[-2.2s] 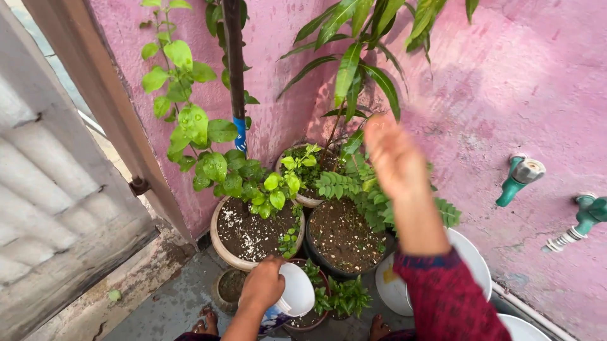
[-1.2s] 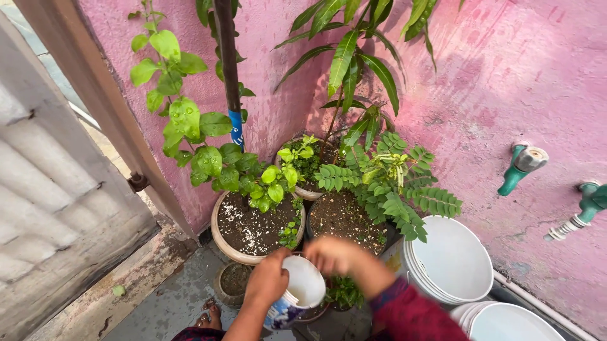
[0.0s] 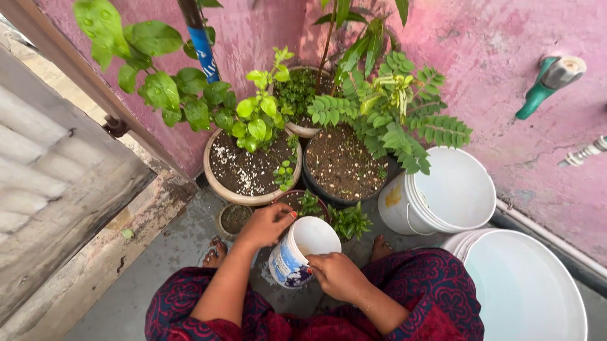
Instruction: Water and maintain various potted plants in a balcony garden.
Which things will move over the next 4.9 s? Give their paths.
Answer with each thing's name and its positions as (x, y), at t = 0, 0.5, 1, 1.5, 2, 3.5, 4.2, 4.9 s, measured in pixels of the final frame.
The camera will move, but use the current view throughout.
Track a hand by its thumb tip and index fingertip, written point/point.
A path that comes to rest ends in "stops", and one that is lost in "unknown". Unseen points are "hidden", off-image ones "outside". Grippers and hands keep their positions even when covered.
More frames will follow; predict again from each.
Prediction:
small white plastic tub with blue label: (303, 252) (303, 256) (331, 258) (270, 233) (271, 229) (314, 263) (255, 224) (252, 224)
left hand: (293, 217)/(293, 213) (291, 257)/(293, 234) (332, 270)/(329, 240) (257, 237)/(248, 215) (255, 233)/(247, 214) (311, 267)/(317, 245) (236, 229)/(227, 212) (233, 228)/(223, 212)
right hand: (309, 271)/(307, 264) (310, 275)/(294, 269) (305, 253)/(304, 256) (338, 196)/(340, 207) (356, 186)/(357, 196) (295, 245)/(295, 244) (307, 208)/(308, 217) (328, 186)/(316, 181)

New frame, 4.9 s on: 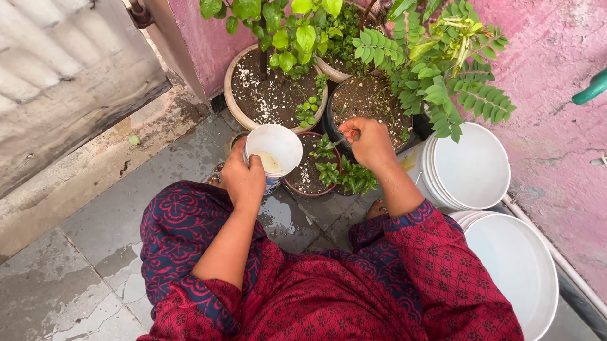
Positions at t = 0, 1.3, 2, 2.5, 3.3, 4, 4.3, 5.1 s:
small white plastic tub with blue label: (271, 156) (322, 201) (299, 181) (290, 180) (287, 177) (302, 175) (312, 170) (313, 183)
left hand: (252, 156)/(244, 138) (316, 200)/(319, 182) (283, 172)/(280, 155) (271, 172)/(268, 157) (269, 169)/(265, 153) (281, 171)/(281, 153) (285, 168)/(286, 147) (285, 173)/(288, 154)
right hand: (355, 136)/(343, 129) (313, 180)/(304, 182) (377, 148)/(376, 161) (381, 155)/(380, 165) (384, 159)/(379, 153) (385, 155)/(377, 148) (355, 176)/(352, 170) (347, 206)/(333, 192)

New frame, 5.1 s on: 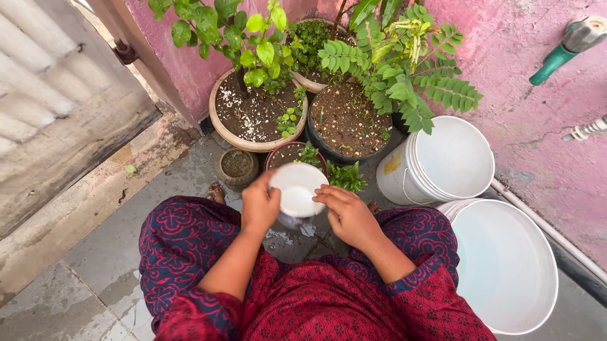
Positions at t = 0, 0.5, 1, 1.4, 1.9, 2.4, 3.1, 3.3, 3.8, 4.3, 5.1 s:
small white plastic tub with blue label: (298, 191) (300, 189) (303, 168) (296, 165) (223, 136) (216, 112) (216, 108) (216, 108) (251, 132) (339, 167) (419, 266)
left hand: (271, 184)/(272, 165) (279, 184)/(280, 168) (250, 169)/(266, 170) (252, 169)/(281, 167) (203, 147)/(197, 154) (209, 109)/(170, 114) (214, 106)/(169, 99) (214, 107)/(169, 99) (250, 141)/(212, 116) (315, 208)/(318, 166) (164, 165)/(138, 145)
right hand: (331, 211)/(316, 199) (326, 217)/(317, 208) (344, 174)/(340, 170) (337, 167)/(334, 157) (331, 163)/(331, 148) (333, 161)/(331, 147) (332, 160)/(330, 148) (335, 162)/(329, 149) (327, 162)/(326, 156) (370, 164)/(369, 155) (422, 255)/(423, 246)

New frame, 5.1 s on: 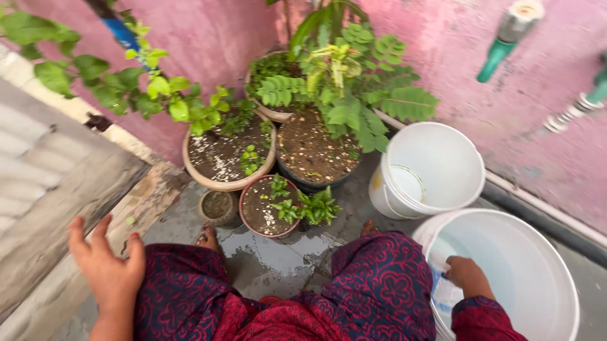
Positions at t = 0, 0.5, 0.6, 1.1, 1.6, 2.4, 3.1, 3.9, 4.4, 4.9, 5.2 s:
small white plastic tub with blue label: (445, 287) (445, 298) (449, 299) (532, 253) (322, 209) (274, 248) (278, 250) (277, 236) (284, 237) (282, 236) (292, 254)
left hand: (133, 236)/(107, 222) (141, 230)/(122, 211) (144, 230)/(124, 210) (156, 236)/(141, 215) (239, 228)/(239, 224) (255, 248)/(247, 255) (256, 249)/(248, 255) (257, 238)/(248, 246) (263, 241)/(254, 249) (261, 241)/(252, 247) (269, 250)/(259, 255)
right hand: (446, 274)/(447, 263) (433, 270)/(438, 269) (439, 273)/(441, 268) (560, 261)/(569, 245) (347, 227)/(335, 215) (269, 250)/(273, 245) (270, 239)/(268, 243) (284, 217)/(278, 212) (311, 160)/(308, 167) (319, 212)/(301, 203) (291, 252)/(292, 249)

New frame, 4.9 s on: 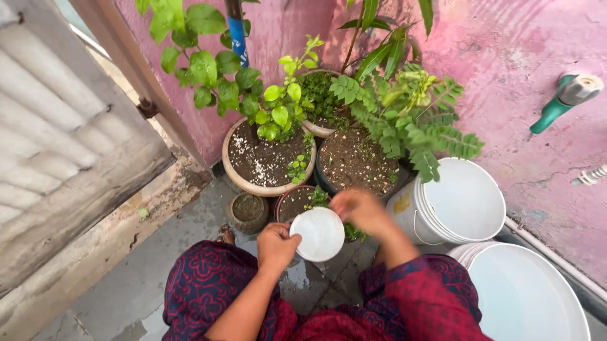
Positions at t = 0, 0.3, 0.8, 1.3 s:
small white plastic tub with blue label: (317, 235) (327, 252) (320, 240) (332, 264)
left hand: (295, 237)/(286, 243) (305, 247)/(295, 251) (299, 242)/(288, 249) (312, 257)/(301, 261)
right hand: (352, 215)/(336, 205) (307, 253)/(307, 250) outside (313, 262)/(320, 261)

